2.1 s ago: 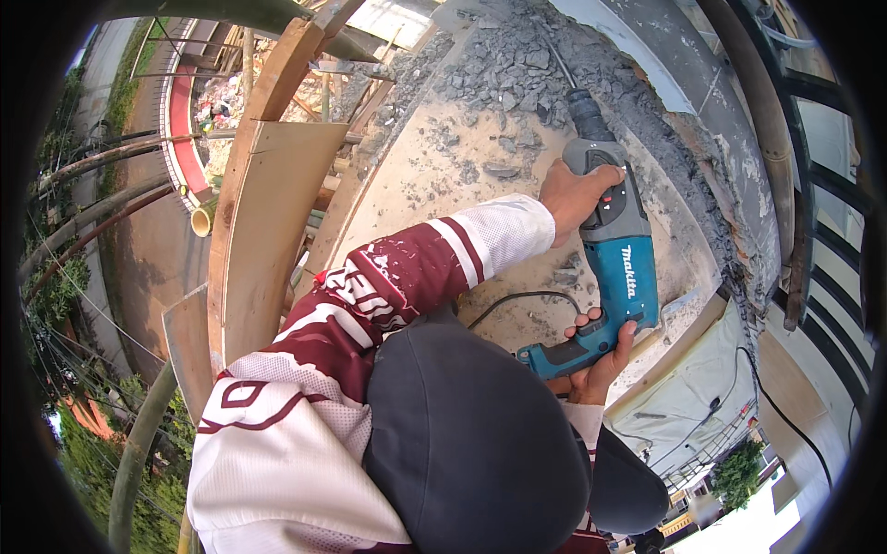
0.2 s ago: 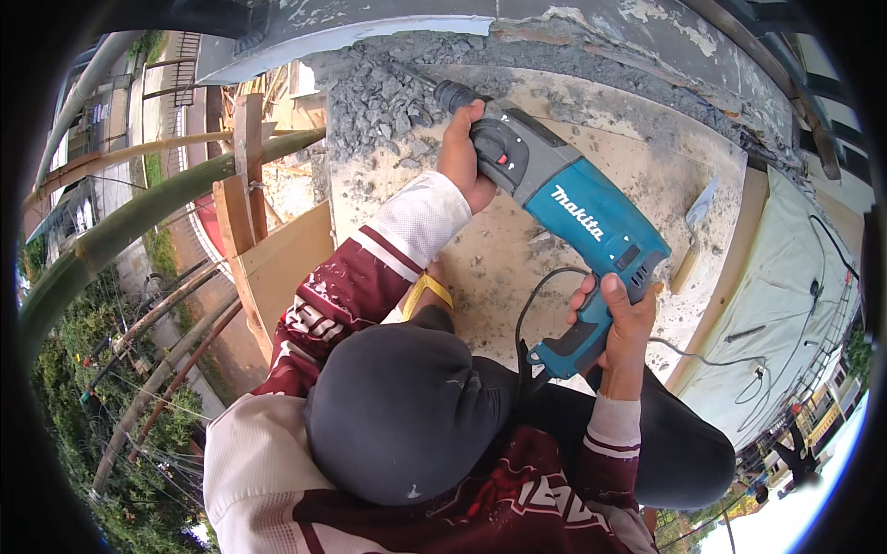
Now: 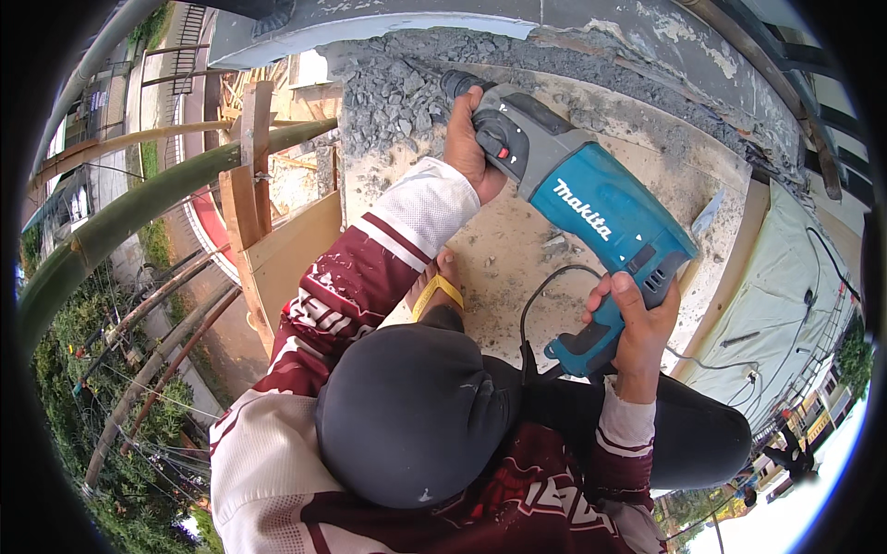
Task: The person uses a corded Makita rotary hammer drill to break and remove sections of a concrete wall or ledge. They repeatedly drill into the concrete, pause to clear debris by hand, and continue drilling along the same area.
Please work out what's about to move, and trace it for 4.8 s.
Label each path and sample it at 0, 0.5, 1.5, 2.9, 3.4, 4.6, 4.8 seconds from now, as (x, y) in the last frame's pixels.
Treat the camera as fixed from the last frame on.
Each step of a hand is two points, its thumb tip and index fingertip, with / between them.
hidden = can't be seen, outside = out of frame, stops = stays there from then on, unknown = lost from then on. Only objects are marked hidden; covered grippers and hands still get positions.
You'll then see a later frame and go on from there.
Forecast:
teal Makita rotary hammer drill: (575, 183) (610, 146) (474, 260) (584, 153) (597, 144) (562, 171) (574, 206)
left hand: (476, 85)/(512, 95) (490, 60)/(529, 70) (441, 144)/(478, 154) (496, 52)/(513, 71) (510, 51)/(522, 81) (476, 74)/(495, 88) (488, 109)/(504, 124)
right hand: (617, 267)/(627, 252) (687, 249)/(676, 224) (487, 355)/(527, 298) (655, 226)/(621, 218) (671, 207)/(635, 199) (640, 245)/(598, 231) (655, 282)/(607, 261)

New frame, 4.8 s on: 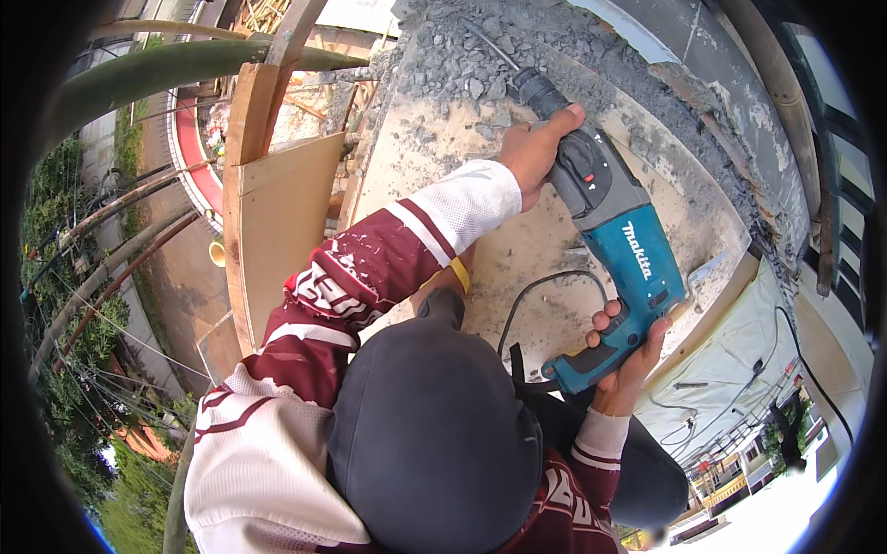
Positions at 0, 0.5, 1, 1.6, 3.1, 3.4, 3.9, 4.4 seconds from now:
teal Makita rotary hammer drill: (621, 229) (619, 201) (645, 177) (657, 162) (638, 209) (627, 179) (650, 203) (653, 180)
left hand: (573, 108)/(574, 126) (594, 82)/(584, 101) (605, 69)/(587, 95) (610, 53)/(599, 79) (601, 89)/(597, 111) (579, 70)/(577, 96) (613, 87)/(604, 111) (596, 59)/(597, 85)
right hand: (670, 319)/(629, 288) (654, 286)/(617, 276) (683, 248)/(654, 245) (702, 231)/(674, 234) (634, 302)/(626, 286) (630, 280)/(625, 268) (652, 306)/(641, 289) (655, 277)/(650, 269)

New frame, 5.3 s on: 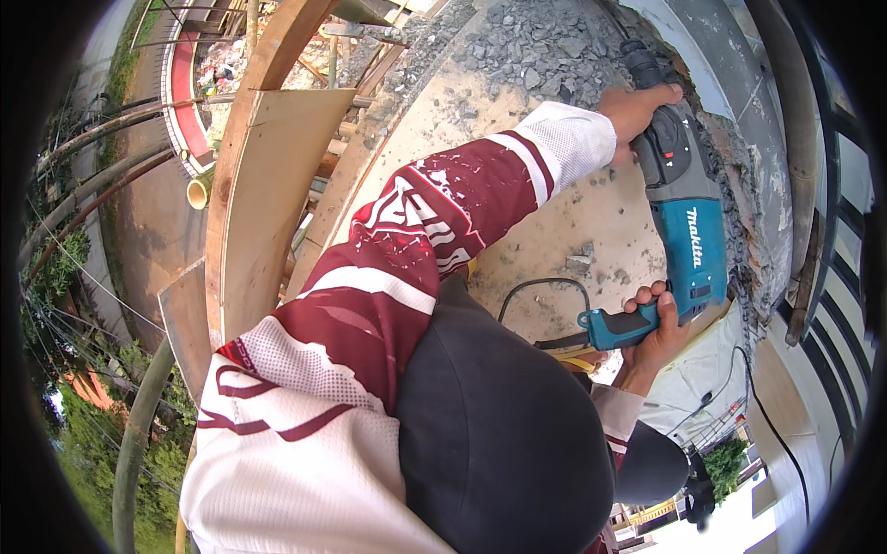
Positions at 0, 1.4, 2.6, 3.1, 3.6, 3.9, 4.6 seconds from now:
teal Makita rotary hammer drill: (686, 211) (684, 184) (650, 207) (687, 162) (662, 223) (668, 177) (686, 168)
left hand: (671, 90)/(662, 100) (666, 78)/(637, 101) (602, 45)/(638, 80) (606, 11)/(648, 44) (631, 70)/(641, 93) (595, 32)/(634, 62) (585, 4)/(640, 37)
right hand: (661, 291)/(659, 279) (710, 248)/(688, 246) (620, 326)/(664, 303) (673, 289)/(711, 266) (635, 328)/(665, 297) (651, 300)/(691, 278) (679, 335)/(739, 279)

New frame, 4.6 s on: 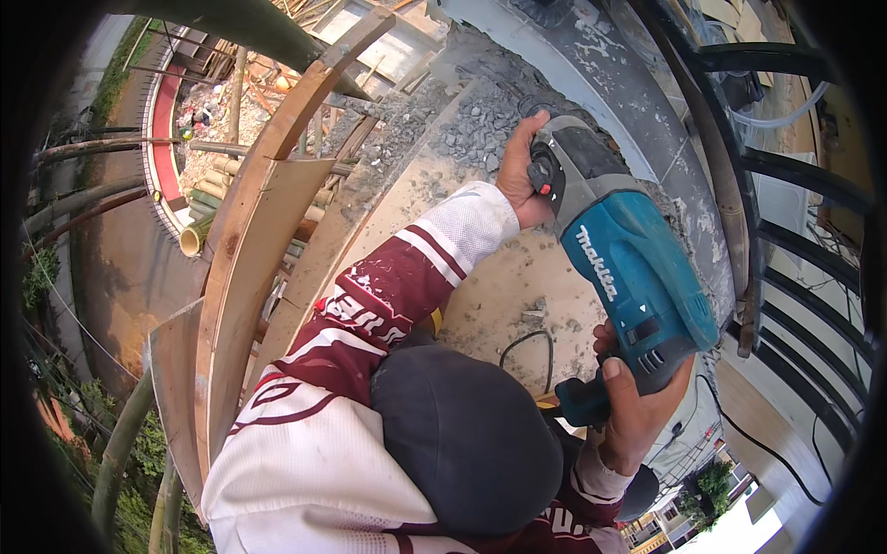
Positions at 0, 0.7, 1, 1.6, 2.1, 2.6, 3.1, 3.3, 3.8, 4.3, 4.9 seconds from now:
teal Makita rotary hammer drill: (613, 233) (598, 301) (604, 298) (606, 444) (645, 336) (589, 166) (580, 141) (562, 153) (523, 157) (531, 149) (567, 150)
left hand: (541, 107)/(583, 128) (576, 181)/(579, 205) (601, 211)/(579, 220) (577, 354)/(573, 345) (578, 487)/(570, 417) (565, 97)/(608, 144) (551, 91)/(595, 126) (529, 98)/(579, 132) (496, 113)/(550, 146) (520, 100)/(556, 141) (581, 111)/(572, 154)
right hand: (613, 353)/(662, 307) (586, 410)/(601, 359) (606, 411)/(623, 363) (608, 531)/(610, 509) (648, 517)/(650, 439) (640, 374)/(644, 280) (639, 311)/(631, 237) (617, 316)/(615, 217) (575, 298)/(610, 185) (559, 289)/(598, 188) (568, 269)/(587, 240)

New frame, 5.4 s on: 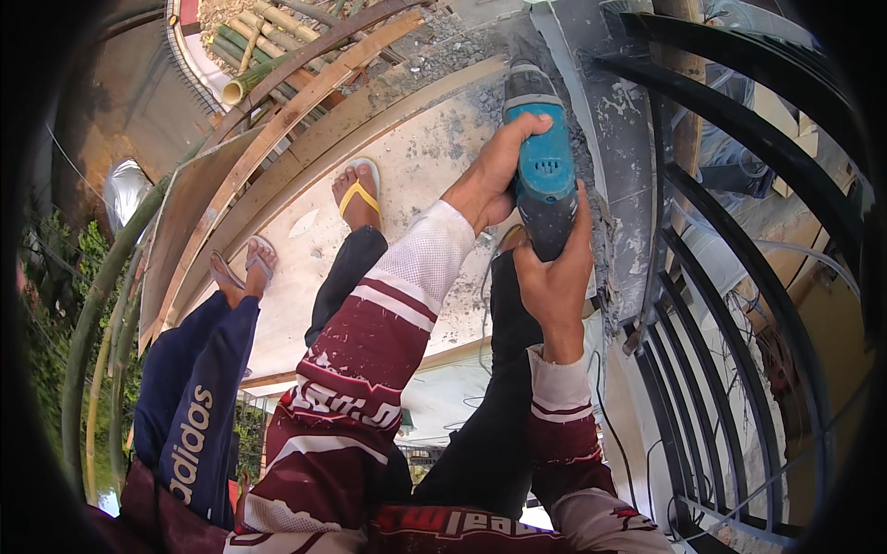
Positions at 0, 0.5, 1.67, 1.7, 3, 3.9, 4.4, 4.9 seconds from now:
teal Makita rotary hammer drill: (541, 150) (494, 143) (448, 125) (448, 123) (524, 120) (498, 121) (505, 121) (510, 123)
left hand: (546, 113)/(558, 133) (477, 113)/(515, 134) (451, 151)/(431, 152) (453, 152)/(430, 150) (551, 171)/(502, 145) (509, 171)/(464, 119) (521, 175)/(484, 121) (523, 176)/(490, 118)
right hand: (526, 239)/(578, 180) (475, 236)/(529, 175) (389, 196)/(464, 165) (389, 194)/(465, 164) (452, 194)/(502, 174) (408, 198)/(455, 172) stops

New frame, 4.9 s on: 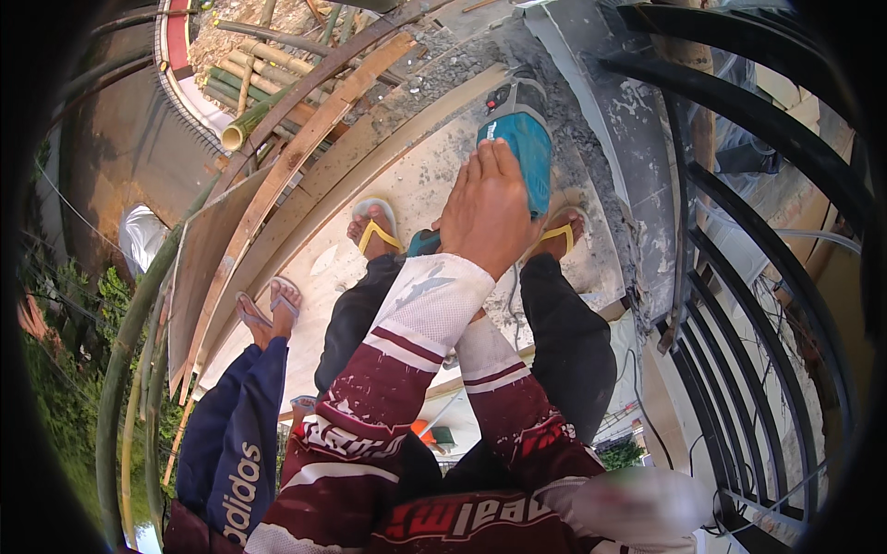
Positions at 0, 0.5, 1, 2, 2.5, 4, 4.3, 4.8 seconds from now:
teal Makita rotary hammer drill: (517, 143) (529, 173) (476, 289) (520, 374) (524, 386) (529, 384) (548, 379) (580, 377)
left hand: (539, 197)/(496, 142) (522, 132)/(475, 147) (441, 213)/(477, 223) (502, 321)/(515, 314) (513, 341)/(512, 333) (516, 342)/(522, 339) (525, 341)/(534, 344) (402, 338)/(401, 335)
right hand: (422, 232)/(467, 197) (473, 237)/(530, 197) (452, 374)/(475, 339) (511, 436)/(518, 418) (506, 443)/(517, 426) (500, 454)/(509, 423) (527, 460)/(530, 441) (567, 458)/(589, 430)

